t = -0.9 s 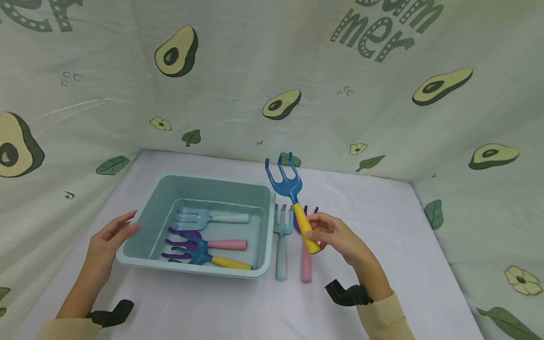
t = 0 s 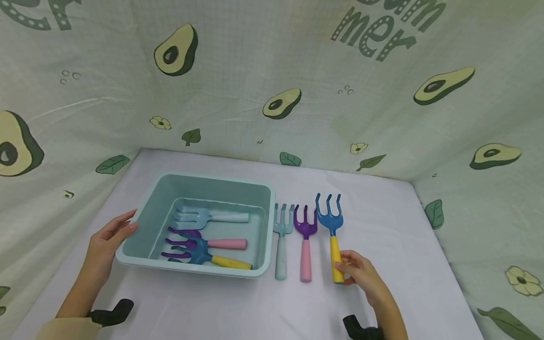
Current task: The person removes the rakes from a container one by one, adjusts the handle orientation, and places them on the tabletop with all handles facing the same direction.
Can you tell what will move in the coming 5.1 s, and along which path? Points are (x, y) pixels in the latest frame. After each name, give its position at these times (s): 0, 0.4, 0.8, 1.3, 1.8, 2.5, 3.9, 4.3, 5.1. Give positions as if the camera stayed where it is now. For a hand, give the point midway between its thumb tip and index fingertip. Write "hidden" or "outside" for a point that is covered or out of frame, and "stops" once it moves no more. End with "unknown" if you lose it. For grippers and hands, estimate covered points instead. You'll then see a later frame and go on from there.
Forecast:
right hand: (339, 262) (340, 267) (339, 269) (338, 268) (339, 267) (338, 268) (328, 244) (317, 228) (260, 205)

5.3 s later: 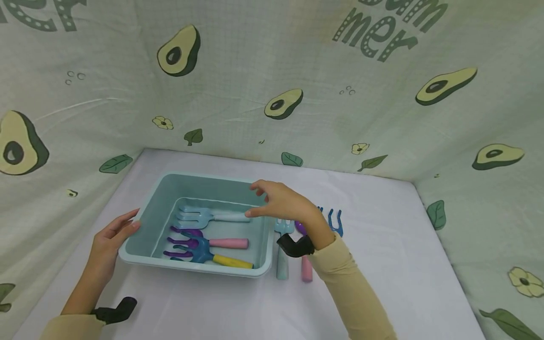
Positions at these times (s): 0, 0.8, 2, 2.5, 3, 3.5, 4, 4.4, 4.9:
light blue rake: (214, 216) (214, 216) (212, 217) (213, 219) (213, 220) (211, 221) (205, 220) (200, 216) (192, 208)
right hand: (247, 203) (215, 212) (220, 224) (225, 229) (225, 230) (216, 228) (208, 227) (204, 225) (196, 215)

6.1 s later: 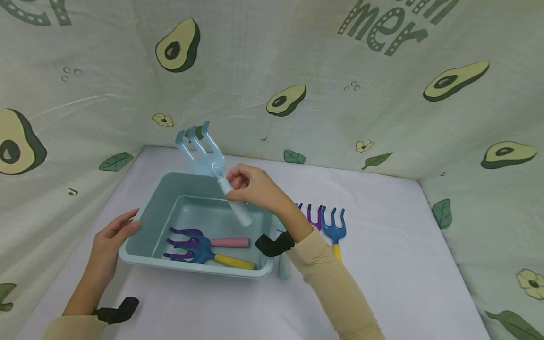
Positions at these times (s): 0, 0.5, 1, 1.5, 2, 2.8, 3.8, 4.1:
light blue rake: (221, 178) (256, 189) (299, 203) (334, 221) (352, 239) (362, 249) stops
right hand: (226, 190) (260, 201) (302, 216) (336, 235) (354, 248) (367, 260) stops

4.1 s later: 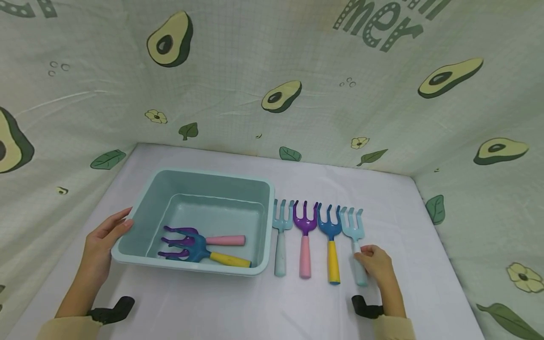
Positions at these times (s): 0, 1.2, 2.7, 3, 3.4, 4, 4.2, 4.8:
right hand: (363, 256) (329, 221) (210, 218) (200, 222) (193, 227) (210, 242) (218, 244) (215, 243)

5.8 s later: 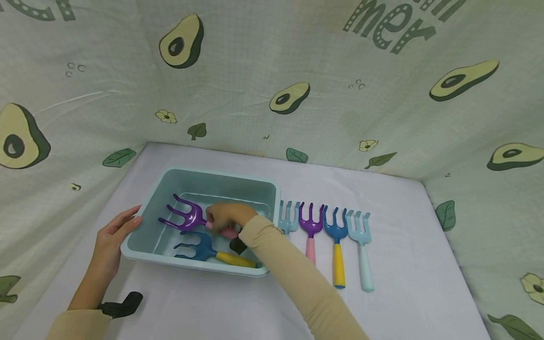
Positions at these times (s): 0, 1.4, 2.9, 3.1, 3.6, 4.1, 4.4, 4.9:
purple rake with pink handle: (207, 224) (193, 194) (292, 205) (307, 211) (350, 227) (380, 240) (389, 245) (393, 251)
right hand: (210, 232) (195, 203) (294, 218) (311, 223) (353, 236) (386, 250) (396, 256) (401, 261)

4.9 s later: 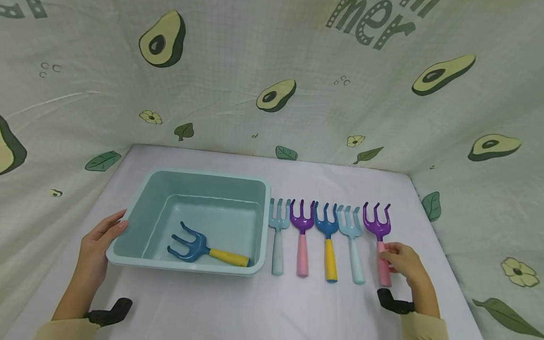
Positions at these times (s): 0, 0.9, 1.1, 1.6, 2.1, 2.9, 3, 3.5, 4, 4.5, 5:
right hand: (389, 253) (386, 257) (386, 256) (386, 256) (386, 250) (367, 228) (360, 222) (331, 206) (280, 199) (232, 206) (197, 218)

